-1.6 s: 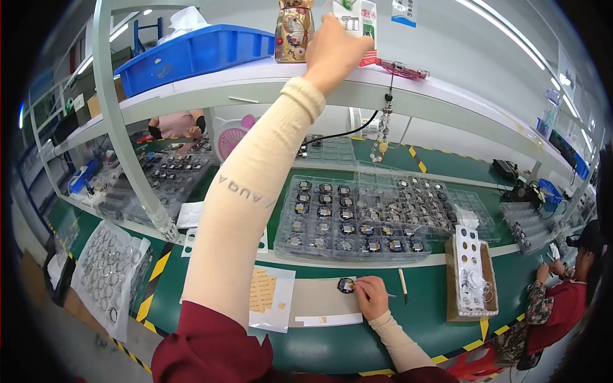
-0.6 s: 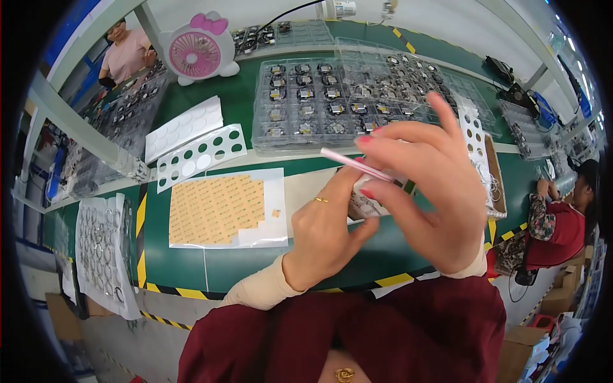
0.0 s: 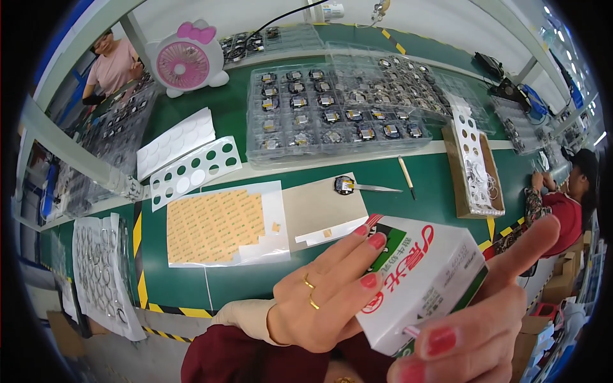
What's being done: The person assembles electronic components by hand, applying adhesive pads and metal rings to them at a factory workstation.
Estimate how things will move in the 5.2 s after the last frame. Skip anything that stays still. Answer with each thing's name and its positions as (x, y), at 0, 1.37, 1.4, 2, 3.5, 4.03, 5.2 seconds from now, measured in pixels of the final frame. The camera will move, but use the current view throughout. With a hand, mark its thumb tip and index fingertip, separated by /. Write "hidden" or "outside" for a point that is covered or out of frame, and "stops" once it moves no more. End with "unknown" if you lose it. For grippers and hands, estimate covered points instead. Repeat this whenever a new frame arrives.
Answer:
green and white milk carton with straw: (421, 282) (330, 248) (333, 248) (343, 252) (339, 251) (336, 62) hidden
left hand: (387, 284)/(372, 263) (334, 267)/(271, 181) (332, 266)/(269, 182) (337, 267)/(269, 179) (350, 273)/(288, 172) (330, 132)/(271, 32) unknown
right hand: (456, 356)/(467, 338) (453, 221)/(366, 175) (453, 221)/(366, 176) (449, 219)/(379, 174) (431, 243)/(354, 180) (449, 290)/(492, 194) (515, 251)/(508, 215)

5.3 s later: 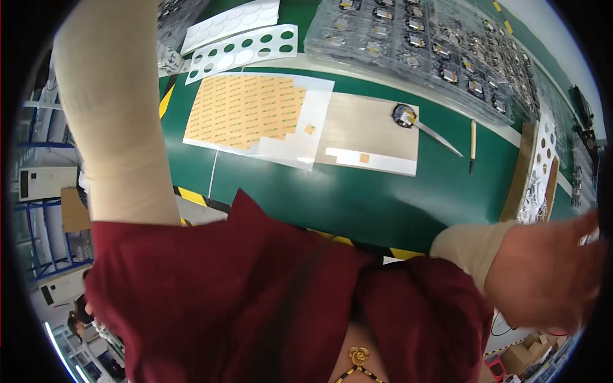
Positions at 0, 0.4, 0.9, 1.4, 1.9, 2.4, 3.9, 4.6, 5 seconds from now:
round black electronic module: (403, 116) (403, 116) (403, 116) (403, 116) (403, 112) (291, 128) (314, 134) (420, 51) hidden
metal tweezers: (437, 137) (431, 125) (434, 116) (438, 118) (413, 123) (329, 158) (365, 141) (447, 47) (398, 117)
sheet of yellow adhesive pads: (257, 117) (258, 111) (255, 108) (252, 111) (258, 116) (239, 120) (239, 120) (239, 120) (250, 117)
left hand: outside (295, 132)/(301, 120) (324, 135)/(325, 130) (345, 142)/(352, 138) (300, 137)/(307, 112) (291, 97)/(321, 107) (315, 142)/(325, 111) (285, 114)/(294, 103) (254, 164)/(260, 136)
right hand: (561, 284)/(582, 216) (436, 130)/(442, 121) (437, 121)/(438, 114) (436, 122)/(440, 114) (401, 121)/(412, 107) (319, 143)/(315, 128) (354, 144)/(350, 113) (427, 51)/(434, 46) (389, 124)/(384, 107)

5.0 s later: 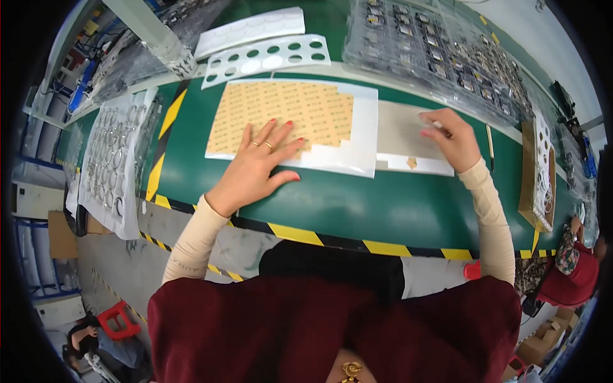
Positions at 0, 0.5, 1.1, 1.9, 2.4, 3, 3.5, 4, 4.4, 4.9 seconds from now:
metal tweezers: (436, 125) (421, 155) (457, 141) (454, 145) (456, 144) (456, 144) (458, 145) (456, 145) (456, 145) hidden
sheet of yellow adhesive pads: (292, 123) (310, 128) (376, 118) stops
tissue-lined tray of metal rings: (115, 161) (115, 161) (115, 161) (105, 160) (95, 148) (104, 151) (112, 151) stops
left hand: (294, 175)/(303, 143) (317, 177)/(325, 149) (386, 167)/(391, 130) (142, 150)/(133, 139) (117, 132)/(110, 120) (134, 138)/(129, 129) (154, 137)/(145, 141) (142, 131)/(141, 122) (137, 140)/(136, 145) (140, 156)/(133, 156)
right hand: (428, 133)/(424, 116) (420, 159)/(418, 152) (455, 141)/(457, 132) (454, 141)/(453, 134) (455, 142)/(453, 136) stops

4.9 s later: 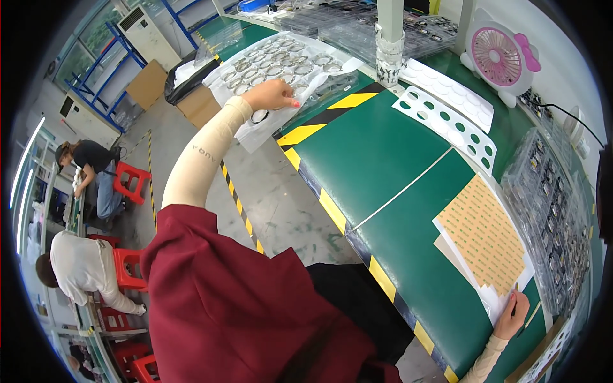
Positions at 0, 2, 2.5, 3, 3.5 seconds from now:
silver metal ring: hidden (292, 88) (401, 113) (420, 136) (427, 140)
left hand: (297, 103)/(289, 97) (304, 96)/(301, 100) (416, 137)/(406, 133) (429, 153)/(419, 146) (441, 155)/(442, 149)

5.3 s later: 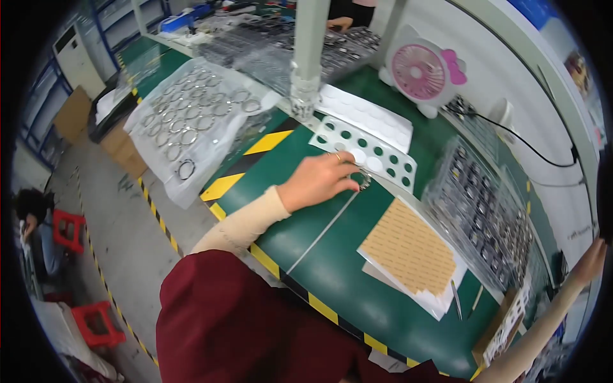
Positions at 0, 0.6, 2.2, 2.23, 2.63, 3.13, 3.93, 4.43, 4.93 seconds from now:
tissue-lined tray of metal rings: (192, 120) (193, 105) (196, 101) (198, 100) (202, 107) stops
bunch of silver metal rings: hidden hidden hidden hidden (126, 120) (174, 137) (205, 111) (212, 109) (232, 96)
left hand: (351, 183)/(352, 166) (251, 97)/(249, 98) (153, 128)/(156, 132) (152, 126)/(156, 129) (127, 114)/(133, 116) (181, 141)/(172, 149) (210, 114)/(199, 118) (218, 122)/(208, 112) (238, 112)/(226, 102)
right hand: (574, 259)/(583, 243) (386, 336)/(387, 332) (378, 337)/(380, 333) stops

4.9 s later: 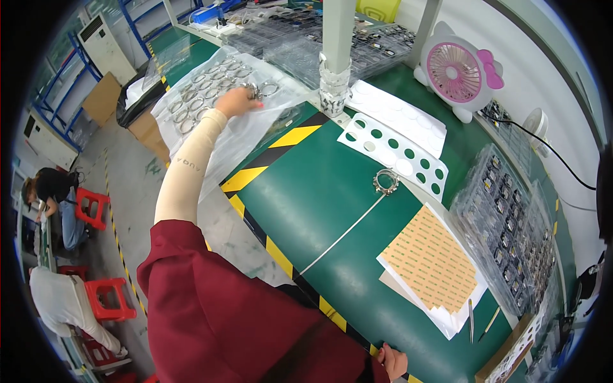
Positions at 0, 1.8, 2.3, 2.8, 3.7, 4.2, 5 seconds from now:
bunch of silver metal rings: (253, 92) (366, 160) (365, 168) stops
white backing strip with round holes: (395, 153) (395, 153) (395, 153) (395, 153) (398, 147) (431, 228) (395, 285)
left hand: (259, 108)/(248, 98) (347, 156)/(356, 142) unknown
right hand: (383, 348)/(386, 345) (187, 341)/(190, 310) (356, 322)/(348, 313) (438, 315)/(436, 309) (439, 302)/(441, 298) unknown

